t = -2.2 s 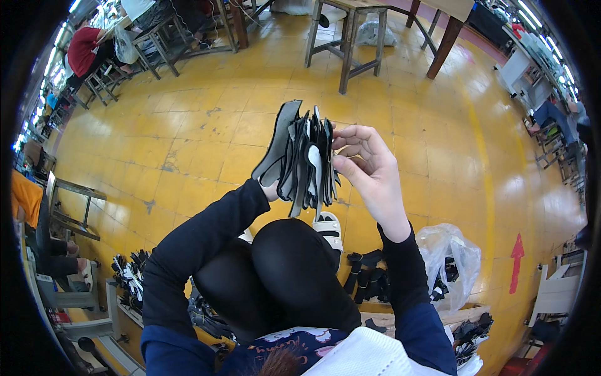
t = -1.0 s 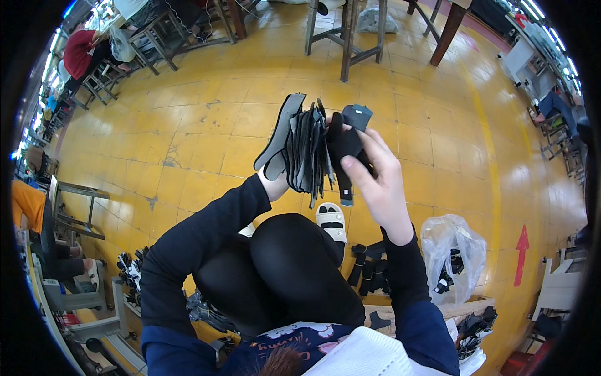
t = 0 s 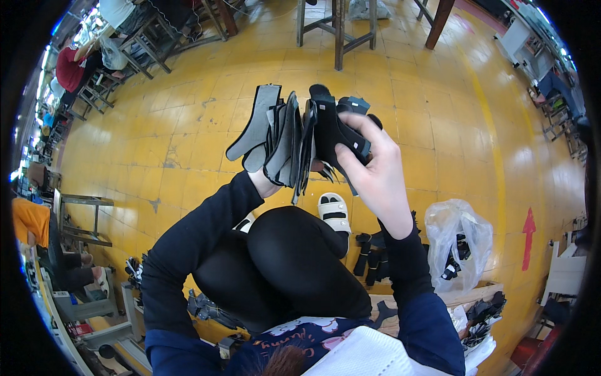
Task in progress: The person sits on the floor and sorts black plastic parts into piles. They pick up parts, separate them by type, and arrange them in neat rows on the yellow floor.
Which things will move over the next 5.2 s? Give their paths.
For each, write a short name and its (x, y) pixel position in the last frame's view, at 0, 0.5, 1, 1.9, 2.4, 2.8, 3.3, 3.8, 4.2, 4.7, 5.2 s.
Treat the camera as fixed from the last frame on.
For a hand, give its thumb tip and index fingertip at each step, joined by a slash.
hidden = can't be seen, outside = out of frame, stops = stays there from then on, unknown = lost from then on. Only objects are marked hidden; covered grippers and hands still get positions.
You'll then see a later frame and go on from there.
stack of black Y-shaped pieces: (305, 139) (304, 138) (305, 139) (318, 144) (319, 144) (321, 144) (295, 147) (283, 178) (247, 183) (234, 184) (273, 190)
thin yellow rubber band: hidden hidden hidden hidden hidden hidden hidden (280, 175) (275, 222) hidden hidden
left hand: (304, 146)/(314, 130) (309, 136)/(315, 112) (302, 135)/(311, 115) (317, 140)/(330, 126) (312, 129)/(329, 114) (320, 141)/(330, 116) (304, 146)/(308, 139) (275, 177)/(283, 176) (247, 183)/(253, 179) (228, 188)/(237, 179) (274, 198)/(283, 194)
right hand: (343, 149)/(340, 125) (338, 162)/(331, 154) (346, 150)/(343, 133) (330, 157)/(343, 156) (329, 152)/(332, 141) (335, 148)/(333, 144) (326, 147)/(327, 130) (291, 178)/(292, 176) (296, 223)/(297, 222) (310, 236)/(303, 233) (285, 182)/(278, 169)

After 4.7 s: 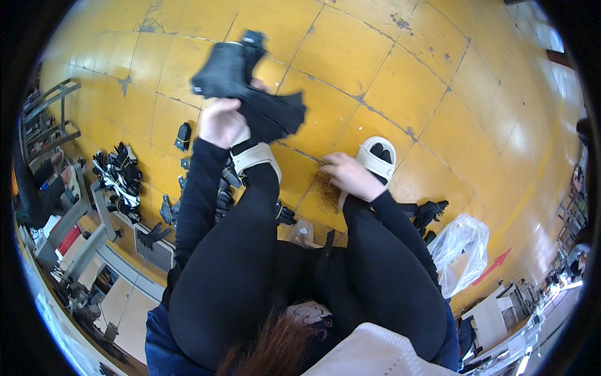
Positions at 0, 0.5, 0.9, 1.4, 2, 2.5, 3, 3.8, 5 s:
stack of black Y-shaped pieces: (244, 89) (313, 123) (306, 118) (302, 114) (292, 99) (302, 107) (302, 109) (247, 99) (251, 99)
black Y-shaped piece: hidden hidden hidden hidden (365, 80) (365, 80) (380, 63) stops
black Y-shaped piece: hidden hidden hidden (336, 125) (396, 90) (420, 91) stops
left hand: (231, 100)/(250, 76) (311, 137)/(322, 122) (313, 134)/(318, 117) (315, 128)/(314, 109) (289, 108)/(290, 93) (305, 118)/(304, 98) (300, 118)/(301, 100) (247, 97)/(248, 90) (246, 99)/(249, 96)
right hand: (332, 177)/(324, 169) (342, 125)/(339, 98) (346, 129)/(348, 120) (356, 128)/(356, 121) (407, 88)/(404, 81) (390, 93)/(397, 86) (371, 81)/(378, 80) (336, 45)/(335, 41) (340, 71)/(344, 79)

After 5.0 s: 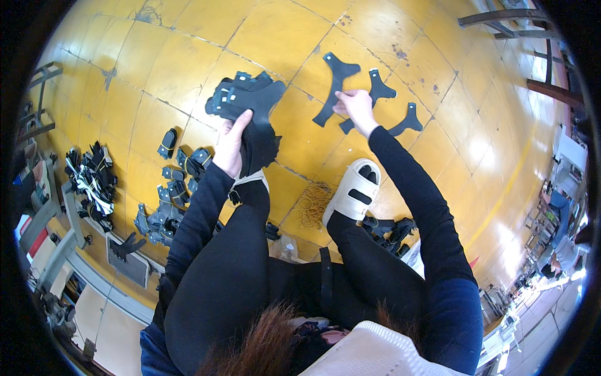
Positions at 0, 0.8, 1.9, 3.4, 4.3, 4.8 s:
stack of black Y-shaped pieces: (252, 113) (234, 102) (179, 103) (185, 105) (252, 105) (309, 129)
black Y-shaped piece: hidden hidden (254, 72) (260, 36) stops
black Y-shaped piece: hidden hidden hidden (201, 87) (411, 146) (436, 152)
left hand: (248, 112)/(248, 108) (233, 99)/(239, 87) (176, 102)/(177, 96) (190, 110)/(179, 95) (244, 108)/(248, 94) (303, 132)/(309, 116)
right hand: (337, 93)/(339, 101) (317, 54)/(317, 47) (263, 65)/(258, 60) (209, 70)/(210, 76) (426, 151)/(420, 144) (439, 149)/(444, 142)

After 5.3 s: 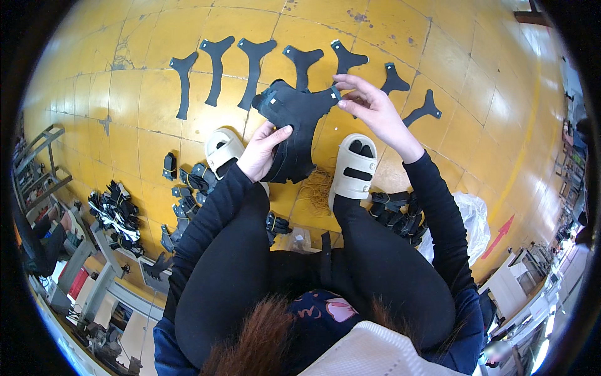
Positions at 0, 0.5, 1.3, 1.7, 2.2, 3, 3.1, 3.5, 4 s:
stack of black Y-shaped pieces: (293, 122) (290, 125) (282, 126) (281, 121) (258, 123) (282, 129) (283, 127) (281, 127) (272, 127)
black Y-shaped piece: hidden hidden hidden (373, 110) (444, 156) (446, 137) (446, 138) (444, 137) (442, 133)
black Y-shaped piece: hidden hidden hidden (350, 124) (428, 161) (444, 144) (445, 145) (443, 148) (439, 155)
left hand: (288, 127)/(292, 114) (289, 130)/(291, 115) (282, 141)/(282, 116) (277, 126)/(283, 115) (251, 122)/(256, 116) (277, 130)/(286, 120) (277, 131)/(286, 119) (276, 134)/(284, 121) (269, 132)/(277, 121)
right hand: (342, 104)/(336, 81) (330, 115)/(324, 91) (317, 130)/(318, 124) (376, 124)/(380, 107) (439, 158)/(445, 154) (432, 136)/(450, 147) (433, 137)/(449, 148) (432, 141)/(449, 146) (442, 146)/(448, 146)

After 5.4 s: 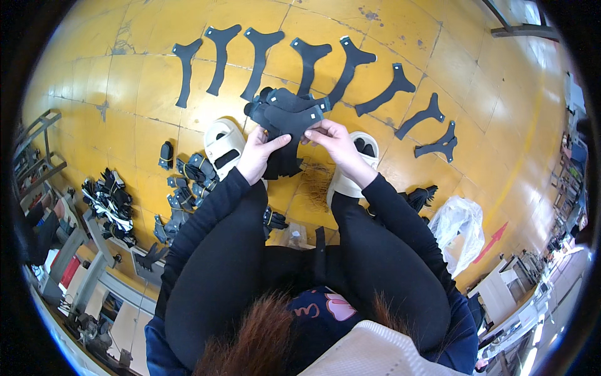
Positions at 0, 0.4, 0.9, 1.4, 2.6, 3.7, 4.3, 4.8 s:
stack of black Y-shaped pieces: (280, 124) (277, 123) (276, 122) (283, 124) (266, 115) (268, 117) (277, 124) (282, 131)
black Y-shaped piece: (297, 121) (296, 118) (301, 118) (336, 109) (313, 60) stops
black Y-shaped piece: hidden hidden hidden hidden (293, 96) (361, 93) (416, 136) (365, 93)
left hand: (288, 137)/(285, 116) (285, 135)/(282, 113) (292, 138)/(285, 113) (289, 145)/(293, 131) (275, 129)/(273, 107) (273, 131)/(277, 117) (276, 135)/(280, 128) (291, 147)/(293, 139)
right hand: (310, 132)/(305, 132) (312, 129)/(308, 127) (302, 144)/(305, 143) (334, 126)/(337, 123) (316, 91)/(312, 83) (351, 103)/(348, 107) (406, 142)/(410, 140) (360, 107)/(362, 103)

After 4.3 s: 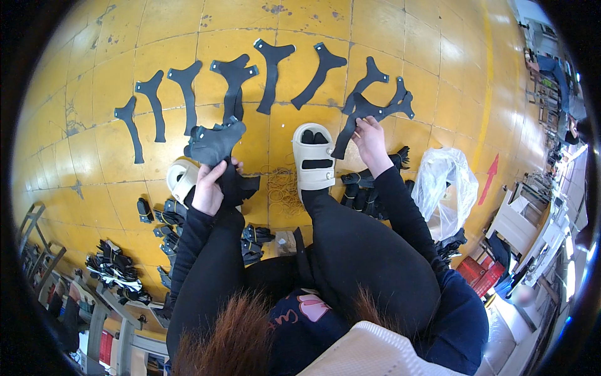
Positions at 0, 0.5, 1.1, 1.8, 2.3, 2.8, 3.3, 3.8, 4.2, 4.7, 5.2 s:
stack of black Y-shaped pieces: (221, 152) (226, 157) (195, 155) (103, 170) (123, 169) (155, 169) (161, 170) (199, 168) (185, 169) (183, 164) (251, 169)
black Y-shaped piece: (364, 109) (295, 88) (210, 84) (230, 75) stops
black Y-shaped piece: hidden hidden hidden hidden (117, 152) (165, 151) (170, 141) (271, 121) (273, 130) (211, 133) (291, 137)
left hand: (223, 163)/(226, 154) (239, 169)/(240, 161) (205, 160)/(206, 155) (95, 156)/(99, 152) (113, 170)/(126, 154) (162, 165)/(166, 154) (167, 169)/(165, 159) (201, 175)/(212, 171) (203, 182)/(203, 172) (206, 181)/(203, 173) (259, 194)/(261, 178)
right hand: (357, 118)/(360, 115) (293, 104)/(294, 100) (206, 102)/(210, 97) (226, 127)/(225, 127) (166, 133)/(159, 126) (174, 141)/(174, 135) (184, 133)/(181, 129) (288, 118)/(285, 115) (292, 128)/(288, 124) (245, 130)/(235, 118) (298, 148)/(291, 142)

